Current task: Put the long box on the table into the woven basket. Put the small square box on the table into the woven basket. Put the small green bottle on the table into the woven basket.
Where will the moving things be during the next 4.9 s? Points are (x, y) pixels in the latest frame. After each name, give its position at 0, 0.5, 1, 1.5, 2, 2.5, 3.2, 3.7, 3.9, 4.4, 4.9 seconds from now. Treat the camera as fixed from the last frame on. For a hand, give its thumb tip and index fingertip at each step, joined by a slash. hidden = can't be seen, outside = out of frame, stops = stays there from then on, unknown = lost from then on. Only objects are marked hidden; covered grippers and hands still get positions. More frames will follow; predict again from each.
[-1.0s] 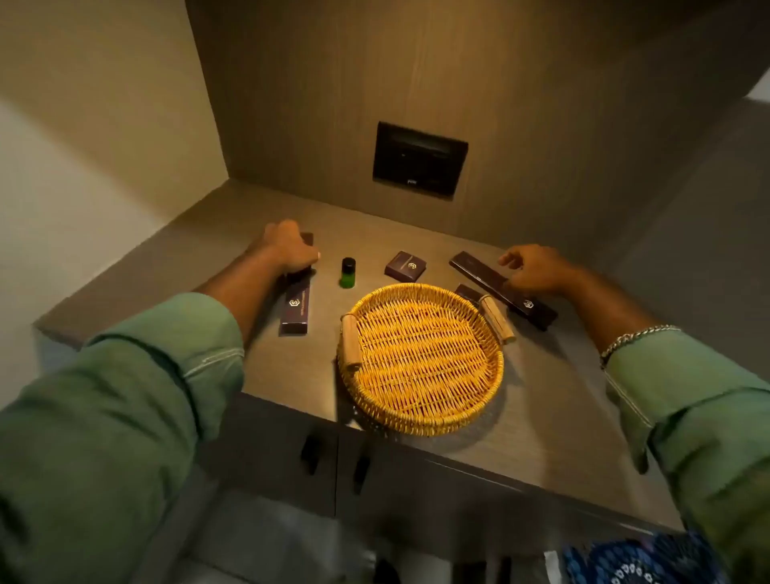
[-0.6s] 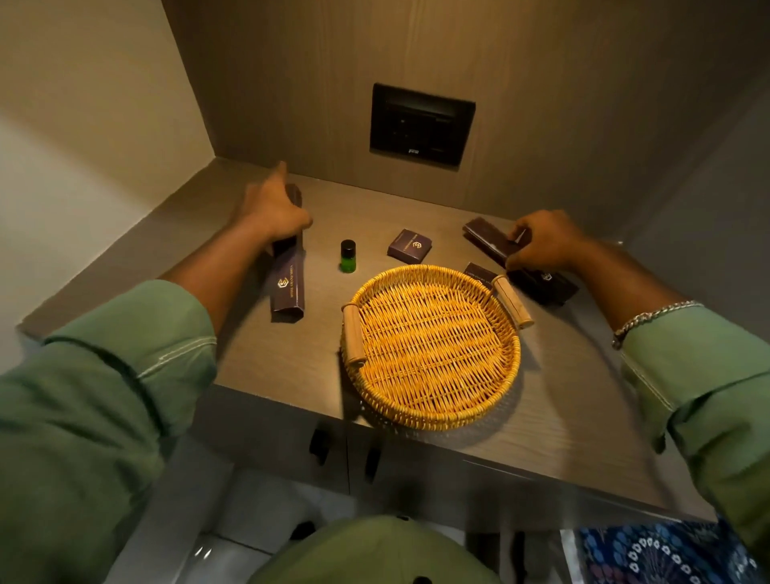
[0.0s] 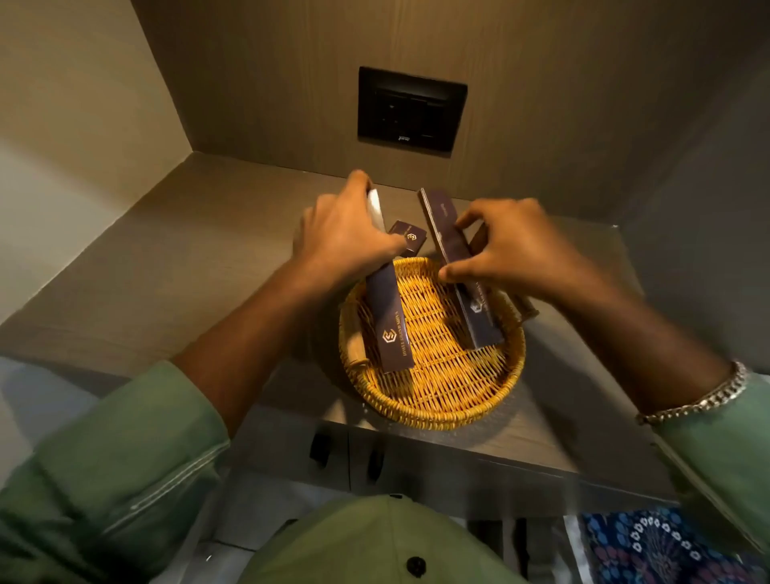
long narrow brown box: (384, 287) (374, 313) stops
long flat brown box: (460, 267) (465, 299) stops
small square brown box: (408, 237) (408, 237) (408, 237) (410, 212) (435, 310) (438, 326) (436, 333) (428, 331) stops
small square brown box: (480, 265) (480, 265) (480, 265) (484, 260) (510, 220) (466, 361) (460, 386) (450, 382) stops
small green bottle: (342, 257) (342, 257) (342, 257) (342, 257) (342, 257) (342, 257) (342, 257) (342, 257) (342, 257) (362, 232) (381, 209)
left hand: (405, 241)/(374, 194) (400, 261)/(354, 225) (403, 240)/(429, 210) (402, 231)/(406, 201) (443, 331)/(435, 294) (431, 351)/(429, 318) (419, 350)/(423, 321) (379, 331)/(370, 314) (369, 339)/(365, 328) (368, 338)/(363, 327) (366, 332)/(363, 327)
right hand: (442, 275)/(451, 227) (439, 304)/(459, 278) (493, 248)/(480, 223) (494, 276)/(458, 253) (517, 243)/(508, 198) (469, 388)/(450, 339) (456, 394)/(442, 363) (430, 244)/(425, 240) (367, 203)/(360, 202) (324, 248)/(341, 235) (373, 201)/(373, 192)

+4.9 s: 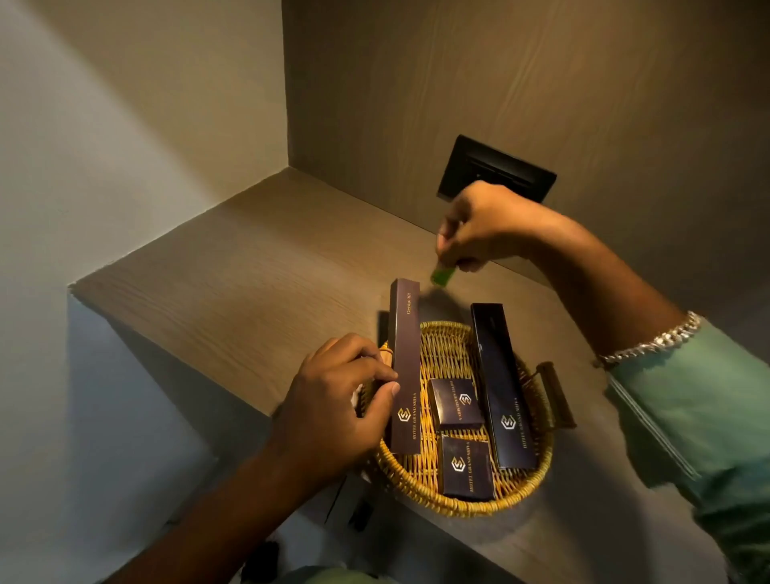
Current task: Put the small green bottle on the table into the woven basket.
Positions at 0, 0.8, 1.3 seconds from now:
small green bottle: (443, 272) (452, 365) (450, 352)
left hand: (395, 386)/(393, 378) (394, 383)/(390, 375) (383, 345)/(381, 341)
right hand: (436, 260)/(438, 252) (459, 349)/(456, 318) (539, 390)/(544, 356)

